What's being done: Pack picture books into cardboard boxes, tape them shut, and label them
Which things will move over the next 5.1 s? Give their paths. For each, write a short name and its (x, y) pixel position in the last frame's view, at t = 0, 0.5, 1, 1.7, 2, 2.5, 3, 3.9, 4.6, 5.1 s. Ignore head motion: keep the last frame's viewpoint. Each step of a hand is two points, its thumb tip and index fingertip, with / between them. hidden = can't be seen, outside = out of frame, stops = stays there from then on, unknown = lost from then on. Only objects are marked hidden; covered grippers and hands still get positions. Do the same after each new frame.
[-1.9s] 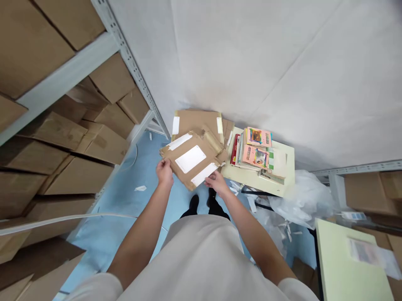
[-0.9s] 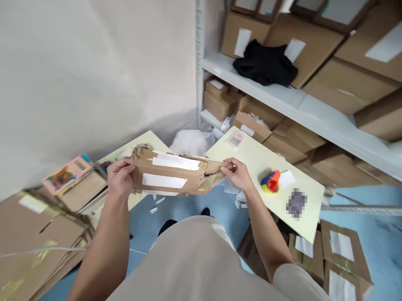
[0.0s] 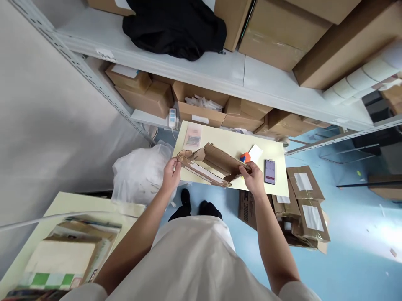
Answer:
small cardboard box with white labels: (210, 166) (226, 156) (234, 150) (227, 151) (223, 153) (223, 161) (220, 166) (223, 164) stops
left hand: (182, 162)/(182, 161) (200, 159)/(200, 156) (207, 156)/(204, 148) (204, 160)/(205, 159) (203, 162)/(205, 158) (205, 161)/(206, 161) (201, 168)/(195, 154) (206, 169)/(202, 152) (218, 172)/(218, 157) (219, 173)/(219, 157)
right hand: (241, 166)/(243, 168) (245, 152)/(242, 150) (244, 151)/(241, 140) (243, 168)/(239, 156) (236, 167)/(234, 168) (238, 165)/(234, 162) unknown

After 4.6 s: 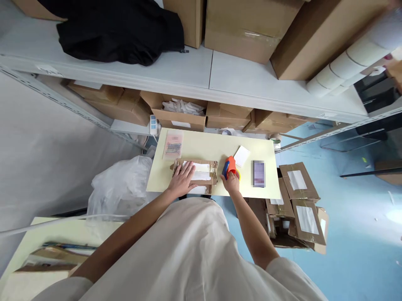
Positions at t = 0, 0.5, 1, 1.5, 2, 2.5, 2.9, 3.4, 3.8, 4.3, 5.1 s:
small cardboard box with white labels: (198, 175) (196, 175) (186, 180) (186, 180) (186, 180) (186, 180) (186, 180) (190, 176) (192, 177) (199, 175) (194, 172)
blue and orange tape dispenser: (230, 169) (233, 162) (204, 169) (206, 170) (206, 171) (209, 169) (214, 168) (211, 171) (214, 171) (237, 171) (238, 172)
left hand: (197, 184)/(196, 166) (198, 185)/(197, 167) (190, 170)/(192, 163) (191, 162)/(192, 165) (187, 162)/(190, 166) (177, 163)/(177, 167) (169, 162)/(169, 167) (176, 165)/(178, 167) (189, 187)/(193, 158) (188, 182)/(194, 159) (212, 183)/(215, 161)
right hand: (221, 175)/(226, 174) (241, 163)/(240, 172) (209, 163)/(219, 170) (212, 166)/(221, 172) (212, 165)/(222, 172) (212, 165)/(223, 171) (217, 163)/(229, 170) (216, 167)/(228, 172) (217, 167)/(229, 173) (237, 167)/(246, 173) (240, 171)/(249, 175)

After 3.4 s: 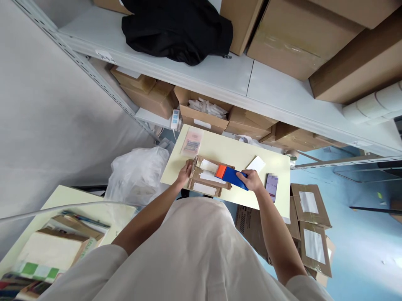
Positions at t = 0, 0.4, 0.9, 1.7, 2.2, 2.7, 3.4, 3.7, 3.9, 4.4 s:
small cardboard box with white labels: (207, 177) (209, 178) (215, 177) (211, 174) (211, 175) (217, 178) (218, 175) (217, 175) (217, 173) (218, 171)
blue and orange tape dispenser: (231, 176) (233, 177) (253, 181) (252, 183) (254, 183) (251, 184) (252, 187) stops
left hand: (195, 163)/(195, 165) (204, 187)/(213, 160) (203, 182)/(212, 161) (226, 188)/(232, 167) (228, 188)/(230, 180) (214, 176)/(205, 160) (200, 166)/(200, 160) (202, 163)/(205, 163) (193, 167)/(199, 169) (205, 170)/(204, 163)
right hand: (236, 173)/(247, 181) (237, 173)/(247, 182) (255, 178)/(262, 185) (256, 181)/(264, 188) (238, 179)/(241, 180) (249, 193)/(249, 187) (237, 172)/(238, 167) (238, 175)/(235, 172) (240, 186)/(236, 181) (234, 181)/(241, 172)

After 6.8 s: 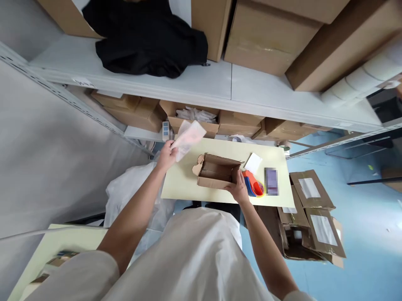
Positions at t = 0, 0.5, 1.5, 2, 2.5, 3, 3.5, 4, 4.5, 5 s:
small cardboard box with white labels: (218, 171) (219, 172) (219, 173) (218, 172) (216, 174) (217, 174) (215, 179) stops
blue and orange tape dispenser: (253, 184) (253, 184) (253, 184) (253, 184) (253, 184) (252, 182) (230, 171) (228, 173) (240, 175) (235, 178)
pink picture book in plastic sleeve: (188, 139) (198, 150) (219, 175) (219, 175) hidden hidden hidden hidden hidden hidden
right hand: (226, 186)/(238, 170) (226, 185)/(248, 170) (232, 192)/(235, 175) (230, 181)/(233, 174) (228, 180)/(231, 166) (246, 190)/(251, 187) (241, 165)/(247, 175) (233, 166)/(242, 174) (242, 168)/(253, 177) (240, 171)/(248, 181)

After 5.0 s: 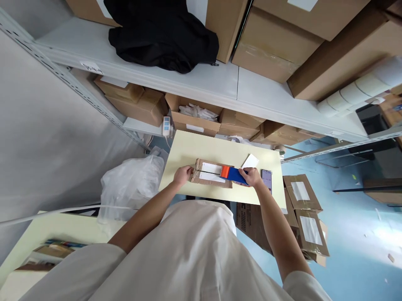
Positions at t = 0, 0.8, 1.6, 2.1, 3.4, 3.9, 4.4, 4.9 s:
small cardboard box with white labels: (212, 174) (217, 172) (214, 169) (211, 169) (212, 173) (211, 168) (213, 167) (216, 162)
blue and orange tape dispenser: (234, 175) (244, 176) (249, 176) (248, 175) (249, 182) (249, 182) (248, 181) (246, 175)
left hand: (192, 169)/(193, 173) (207, 184)/(214, 162) (229, 184)/(232, 166) (229, 185)/(229, 175) (196, 165)/(195, 164) (197, 168)/(195, 157) (219, 172)/(219, 158) (227, 171)/(228, 160)
right hand: (239, 169)/(246, 178) (247, 171)/(254, 180) (251, 171)/(255, 180) (235, 172)/(237, 176) (229, 173)/(227, 170) (225, 178)/(226, 165) (247, 187)/(248, 181) (245, 183)/(244, 182)

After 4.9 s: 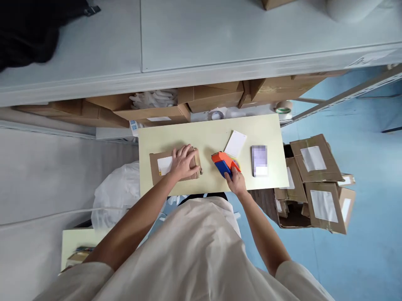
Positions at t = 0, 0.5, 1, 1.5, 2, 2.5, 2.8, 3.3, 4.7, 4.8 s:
small cardboard box with white labels: (175, 166) (181, 164) (188, 166) (178, 173) (170, 168) (174, 156) (175, 159) (174, 168) (179, 161) (179, 162)
blue and orange tape dispenser: (225, 165) (227, 162) (215, 186) (201, 190) (204, 176) (199, 148) (199, 150) (201, 162) (212, 182) (212, 191)
left hand: (199, 167)/(198, 153) (217, 150)/(213, 155) (197, 156)/(194, 154) (195, 163)/(199, 148) (178, 164)/(179, 154) (188, 156)/(189, 138) (189, 154)/(189, 137) (189, 151)/(185, 140) (189, 163)/(189, 139) (188, 163)/(188, 139)
right hand: (226, 173)/(227, 171) (232, 163)/(230, 170) (218, 179)/(213, 188) (204, 181)/(199, 188) (208, 167)/(202, 170) (207, 140)/(207, 143) (200, 158)/(202, 143) (204, 171)/(206, 154) (218, 191)/(215, 171) (216, 202)/(215, 181)

